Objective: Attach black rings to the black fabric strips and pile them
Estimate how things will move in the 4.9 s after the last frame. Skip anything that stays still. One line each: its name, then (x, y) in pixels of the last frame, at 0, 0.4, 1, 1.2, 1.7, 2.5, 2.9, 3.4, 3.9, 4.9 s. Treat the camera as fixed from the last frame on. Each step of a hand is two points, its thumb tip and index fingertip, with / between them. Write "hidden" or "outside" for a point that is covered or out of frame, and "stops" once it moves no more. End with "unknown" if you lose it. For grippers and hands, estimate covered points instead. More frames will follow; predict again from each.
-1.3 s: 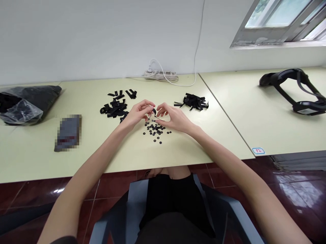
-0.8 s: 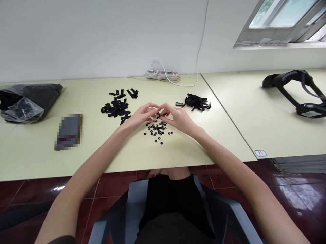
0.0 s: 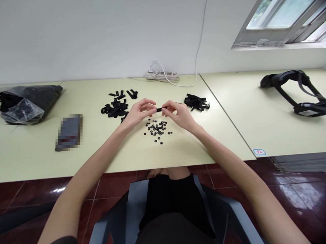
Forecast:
black fabric strip: (159, 110) (179, 94) (195, 95) hidden hidden hidden hidden hidden hidden hidden
black fabric strip: hidden hidden hidden hidden (139, 99) (159, 109) (159, 109) (158, 110) (161, 106) (160, 110)
left hand: (159, 110)/(156, 106) (151, 104)/(147, 102) (127, 108)/(127, 106) (126, 108)/(127, 108) (139, 96)/(137, 97) (160, 107)/(155, 108) (161, 109)/(156, 110) (161, 109)/(156, 110) (159, 108)/(155, 107) (163, 111)/(159, 115)
right hand: (161, 109)/(163, 112) (181, 90)/(181, 96) (193, 95)/(191, 92) (190, 96)/(186, 94) (172, 105)/(168, 106) (163, 109)/(164, 108) (160, 110)/(160, 109) (161, 111)/(162, 111) (162, 108)/(163, 106) (160, 113)/(162, 113)

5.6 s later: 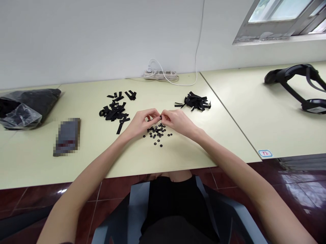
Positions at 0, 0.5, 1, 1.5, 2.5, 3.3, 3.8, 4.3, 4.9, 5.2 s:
black fabric strip: (160, 118) (161, 119) (162, 120) (163, 120) (158, 113) (155, 118) (165, 103) (193, 94) (185, 95) (185, 95)
left hand: (163, 118)/(160, 121) (163, 120)/(161, 124) (163, 121)/(161, 125) (164, 120)/(162, 124) (159, 114)/(157, 118) (158, 116)/(154, 122) (148, 105)/(148, 112) (156, 120)/(157, 122) (153, 136)/(154, 124) (152, 138)/(154, 129)
right hand: (164, 119)/(166, 123) (164, 122)/(166, 126) (165, 123)/(167, 128) (165, 122)/(167, 128) (160, 117)/(159, 116) (161, 119)/(158, 122) (167, 102)/(169, 104) (189, 91)/(191, 91) (167, 119)/(166, 118) (163, 129)/(159, 127)

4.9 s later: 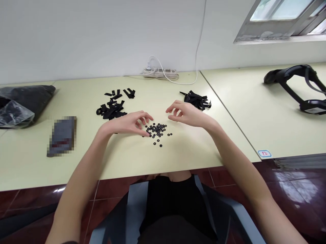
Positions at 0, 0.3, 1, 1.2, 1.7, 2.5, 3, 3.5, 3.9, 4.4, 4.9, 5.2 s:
black fabric strip: hidden hidden hidden hidden hidden hidden hidden hidden hidden (120, 100) (118, 98) (149, 97)
left hand: (152, 136)/(154, 123) (151, 138)/(153, 128) (149, 138)/(148, 131) (156, 142)/(151, 130) (163, 134)/(154, 125) (121, 131)/(115, 126) (122, 121)/(120, 121) (118, 121)/(117, 123) (111, 110)/(110, 113) (119, 103)/(116, 96) (118, 97)/(115, 96) (154, 90)/(146, 92)
right hand: (167, 118)/(166, 117) (162, 129)/(158, 126) (161, 134)/(160, 136) (165, 135)/(168, 136) (162, 126)/(160, 127) (150, 133)/(150, 133) (150, 128)/(149, 129) (151, 123)/(151, 129) (152, 122)/(151, 127) (154, 122)/(151, 126) (156, 119)/(153, 124) (160, 112)/(159, 100)

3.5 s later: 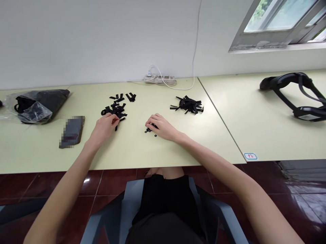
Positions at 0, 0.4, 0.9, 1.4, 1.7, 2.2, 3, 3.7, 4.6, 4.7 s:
black fabric strip: hidden hidden (121, 102) (120, 101) (143, 101) (155, 113) (154, 116) (155, 118) (152, 114) (151, 114)
left hand: (119, 121)/(118, 123) (113, 111)/(113, 114) (121, 105)/(119, 100) (120, 101)/(117, 99) (147, 96)/(141, 97) (158, 113)/(156, 112) (157, 114)/(156, 117) (159, 116)/(157, 120) (154, 114)/(152, 116) (154, 114)/(152, 116)
right hand: (146, 124)/(146, 129) (147, 123)/(146, 127) (149, 122)/(147, 127) (151, 121)/(149, 124) (154, 114)/(153, 103) (158, 105)/(159, 110) (155, 115)/(158, 117) (159, 115)/(159, 121) (157, 127)/(160, 129) (157, 127)/(160, 130)

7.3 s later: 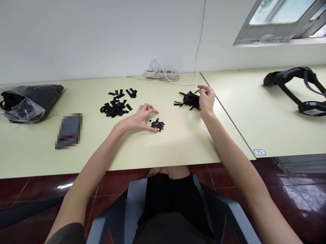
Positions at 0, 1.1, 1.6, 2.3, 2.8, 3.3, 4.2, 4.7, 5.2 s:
black fabric strip: (129, 107) (129, 107) (129, 107) (131, 106) (139, 104) (157, 111) (160, 107) (159, 108) (161, 114)
left hand: (159, 133)/(159, 115) (155, 131)/(156, 121) (156, 121)/(155, 116) (128, 107)/(128, 106) (138, 102)/(136, 102) (155, 102)/(149, 104) (160, 109)/(158, 113) (162, 111)/(158, 115) (163, 116)/(159, 120)
right hand: (201, 89)/(197, 87) (159, 132)/(157, 120) (160, 130)/(158, 123) (152, 130)/(149, 129) (155, 120)/(152, 122) (158, 115)/(158, 117) (169, 103)/(165, 99) (160, 111)/(165, 115) (163, 117)/(169, 119)

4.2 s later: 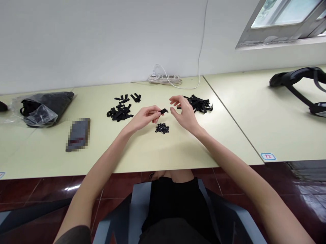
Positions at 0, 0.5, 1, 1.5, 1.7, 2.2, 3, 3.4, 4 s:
black fabric strip: (164, 111) (162, 112) (165, 117) (165, 118) (166, 118) (166, 117) (161, 111) (160, 110) (165, 113)
left hand: (163, 113)/(161, 117) (165, 115)/(161, 119) (166, 119)/(163, 124) (168, 119)/(163, 124) (168, 119)/(163, 124) (169, 117)/(164, 123) (162, 112)/(160, 116) (161, 111)/(158, 115) (163, 113)/(159, 119)
right hand: (172, 107)/(169, 103) (163, 115)/(169, 118) (167, 120)/(172, 122) (168, 120)/(175, 122) (168, 120)/(176, 121) (168, 119)/(176, 123) (167, 123)/(171, 127) (165, 117)/(169, 119) (166, 114)/(163, 115)

